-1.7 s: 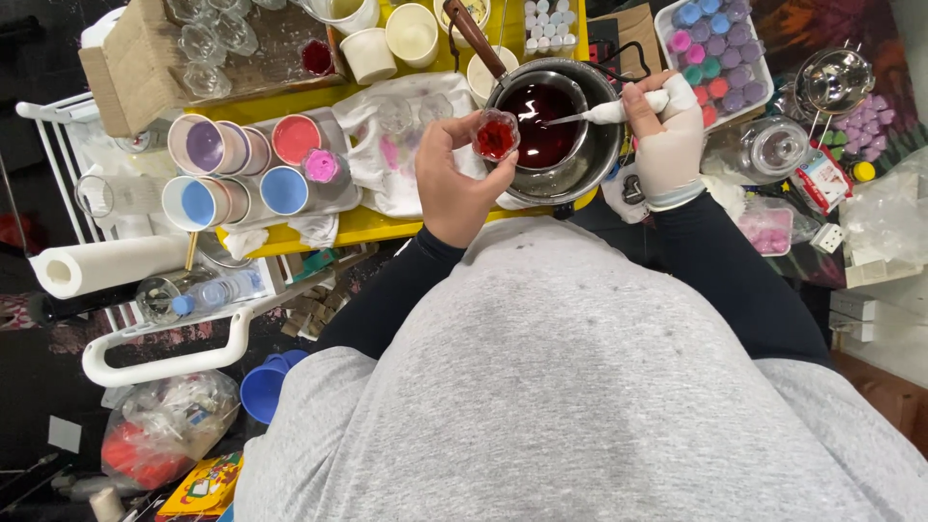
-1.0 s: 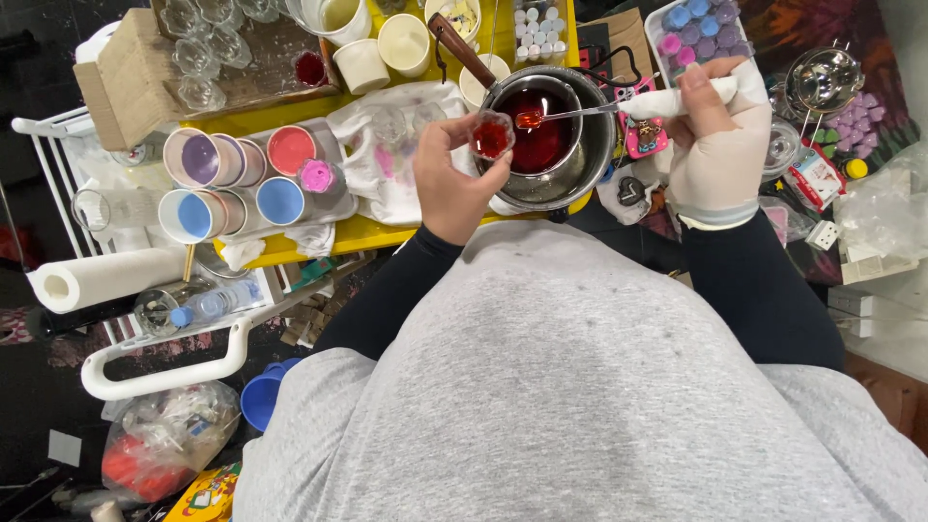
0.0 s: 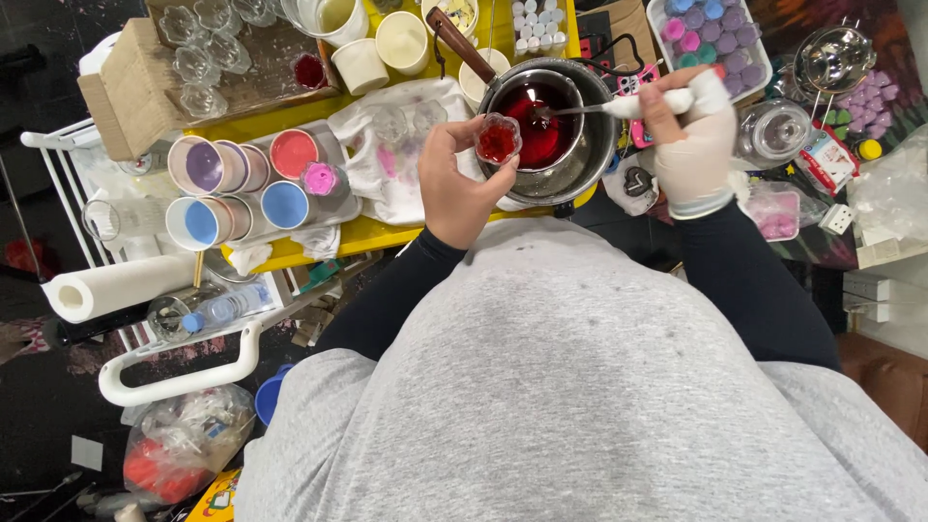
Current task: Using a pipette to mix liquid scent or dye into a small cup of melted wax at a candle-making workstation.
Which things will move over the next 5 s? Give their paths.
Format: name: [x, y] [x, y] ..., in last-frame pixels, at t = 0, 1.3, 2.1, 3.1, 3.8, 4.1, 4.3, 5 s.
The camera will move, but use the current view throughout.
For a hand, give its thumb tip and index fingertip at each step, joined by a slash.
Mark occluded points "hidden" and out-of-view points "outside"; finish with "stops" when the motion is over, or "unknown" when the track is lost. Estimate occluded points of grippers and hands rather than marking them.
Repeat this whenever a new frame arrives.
small flower-shaped glass cup with red wax: [497, 139] [520, 132] [497, 133] [515, 133] [497, 135] [496, 139] [501, 142] [515, 142]
metal spoon with white wrapped handle: [616, 107] [610, 139] [602, 109] [607, 128] [600, 116] [613, 109] [638, 98] [632, 126]
left hand: [510, 159]/[481, 124] [533, 153]/[504, 115] [512, 151]/[479, 118] [527, 153]/[499, 116] [511, 153]/[479, 122] [510, 156]/[477, 125] [515, 162]/[483, 132] [527, 162]/[497, 125]
right hand: [645, 89]/[655, 85] [632, 146]/[647, 147] [631, 84]/[636, 89] [634, 136]/[647, 133] [626, 92]/[631, 94] [658, 82]/[658, 87] [691, 68]/[691, 74] [677, 121]/[689, 125]

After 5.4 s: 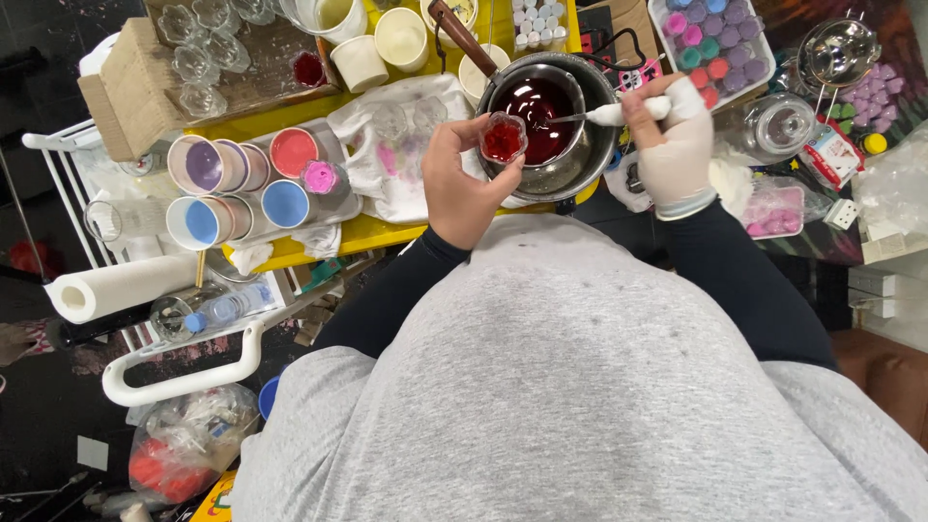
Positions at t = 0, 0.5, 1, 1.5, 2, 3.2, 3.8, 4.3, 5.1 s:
small flower-shaped glass cup with red wax: [502, 138] [493, 138] [521, 123] [518, 123] [489, 129] [507, 127] [493, 132] [518, 129] [531, 135]
metal spoon with white wrapped handle: [605, 115] [620, 109] [631, 114] [664, 90] [596, 106] [649, 90] [598, 112] [662, 87] [685, 95]
left hand: [516, 157]/[484, 122] [509, 158]/[475, 124] [531, 145]/[501, 105] [531, 144]/[499, 106] [504, 147]/[472, 113] [519, 146]/[488, 110] [510, 151]/[477, 118] [530, 149]/[499, 114] [544, 157]/[512, 119]
right hand: [627, 97]/[635, 98] [667, 81]/[668, 89] [683, 97]/[686, 107] [714, 79]/[722, 79] [621, 80]/[627, 82] [703, 83]/[713, 80] [627, 86]/[631, 91] [727, 56]/[725, 72] [749, 82]/[753, 82]

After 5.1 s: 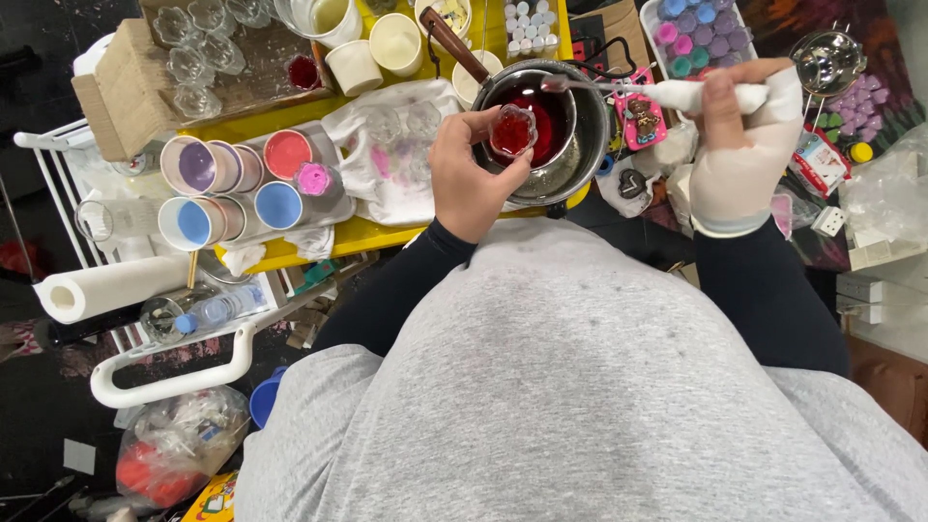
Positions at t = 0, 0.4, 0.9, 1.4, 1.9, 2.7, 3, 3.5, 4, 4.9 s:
small flower-shaped glass cup with red wax: [512, 130] [489, 128] [478, 132] [504, 125] [499, 127] [483, 129] [501, 127] [501, 127] [489, 130] [488, 124]
metal spoon with white wrapped handle: [661, 91] [594, 102] [622, 90] [593, 127] [632, 96] [613, 98] [632, 95] [608, 121] [582, 105] [628, 82]
left hand: [525, 152]/[493, 114] [503, 146]/[471, 113] [495, 151]/[462, 119] [516, 147]/[486, 107] [511, 147]/[481, 109] [499, 147]/[466, 112] [512, 146]/[481, 111] [514, 148]/[483, 111] [501, 149]/[470, 114] [504, 144]/[472, 108]
right hand: [722, 78]/[726, 78] [617, 78]/[624, 80] [671, 62]/[674, 67] [625, 123]/[635, 118] [670, 84]/[678, 87] [660, 73]/[661, 78] [688, 71]/[692, 82] [647, 128]/[661, 130] [602, 88]/[610, 88] [687, 52]/[690, 63]

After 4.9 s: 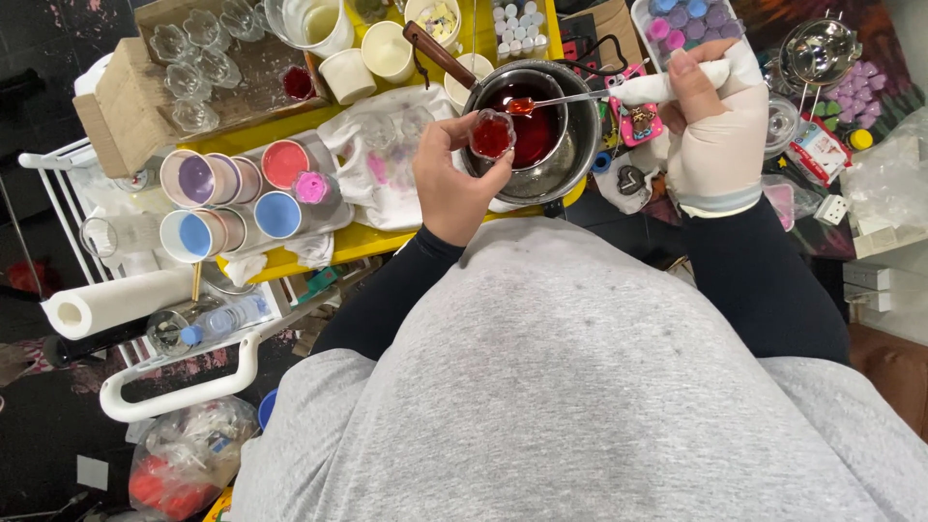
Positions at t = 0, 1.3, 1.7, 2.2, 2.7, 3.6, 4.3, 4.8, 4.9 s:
small flower-shaped glass cup with red wax: [490, 135] [485, 138] [477, 141] [502, 138] [506, 142] [505, 150] stops
metal spoon with white wrapped handle: [628, 91] [580, 114] [610, 100] [593, 131] [592, 142] [580, 146] [581, 151] [577, 152] [572, 160]
left hand: [506, 154]/[474, 120] [501, 155]/[468, 124] [494, 160]/[459, 127] [513, 158]/[483, 122] [517, 163]/[485, 127] [517, 170]/[488, 135] stops
right hand: [686, 61]/[689, 72] [606, 91]/[610, 94] [657, 73]/[659, 80] [632, 128]/[641, 131] [621, 162]/[604, 164] [586, 175]/[593, 163] [584, 171]/[603, 165] [576, 170]/[595, 164] [570, 176]/[587, 173]

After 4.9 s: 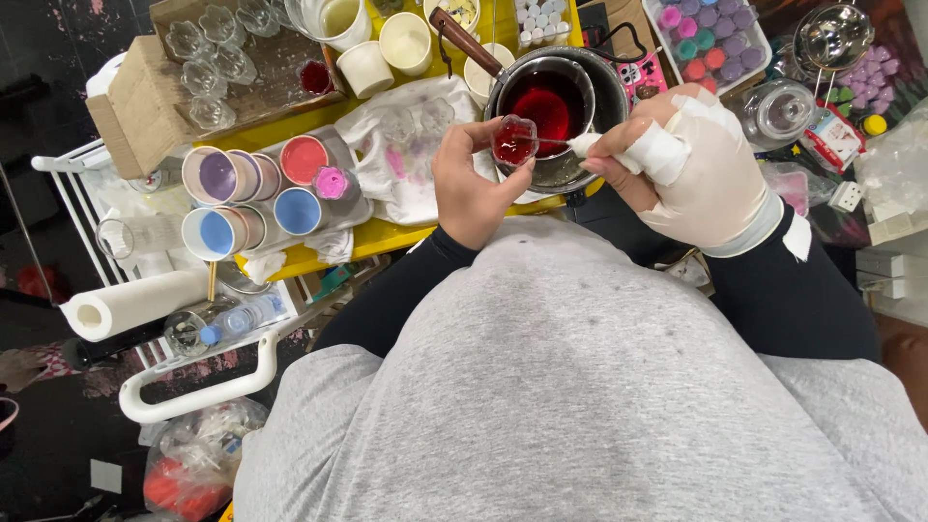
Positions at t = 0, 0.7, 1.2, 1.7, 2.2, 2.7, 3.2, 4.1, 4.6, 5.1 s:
small flower-shaped glass cup with red wax: [513, 141] [504, 142] [502, 148] [498, 153] [494, 152] [502, 146] [508, 139] [506, 129] [504, 129] [509, 135]
metal spoon with white wrapped handle: [587, 144] [575, 144] [569, 151] [575, 142] [572, 145] [580, 137] [595, 134] [629, 93] [621, 99] [566, 147]
left hand: [526, 161]/[497, 126] [513, 163]/[486, 127] [512, 169]/[487, 133] [510, 177]/[481, 139] [506, 173]/[478, 141] [514, 168]/[487, 132] [520, 161]/[491, 127] [519, 148]/[489, 111] [518, 150]/[488, 112] [520, 158]/[490, 121]
right hand: [586, 161]/[604, 157] [578, 160]/[597, 156] [573, 182]/[586, 170] [579, 166]/[598, 156] [576, 161]/[596, 160] [583, 154]/[601, 147] [598, 150]/[624, 141] [675, 81]/[688, 84] [662, 103]/[674, 100] [563, 186]/[578, 165]

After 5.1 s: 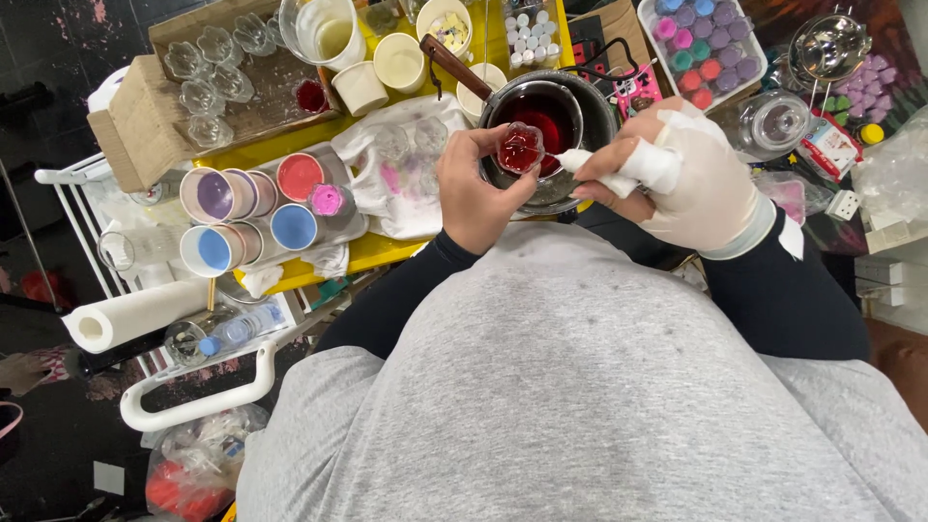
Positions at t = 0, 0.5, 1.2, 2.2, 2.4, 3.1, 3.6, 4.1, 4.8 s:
small flower-shaped glass cup with red wax: [519, 148] [513, 147] [516, 151] [517, 152] [517, 151] [488, 138] [483, 139] [476, 139] [508, 144]
metal spoon with white wrapped handle: [579, 161] [596, 146] [603, 142] [601, 145] [595, 157] [617, 111] [594, 112] [617, 99] [587, 138]
left hand: [530, 170]/[501, 135] [523, 167]/[495, 133] [527, 171]/[499, 138] [529, 174]/[502, 137] [528, 173]/[499, 135] [504, 156]/[471, 125] [499, 155]/[467, 125] [492, 154]/[457, 126] [519, 162]/[490, 131]
right hand: [575, 198]/[590, 178] [597, 173]/[616, 148] [627, 124]/[638, 133] [610, 152]/[634, 145] [600, 174]/[617, 158] [642, 86]/[653, 87] [612, 83]/[619, 88] [652, 61]/[657, 70] [606, 133]/[620, 133]

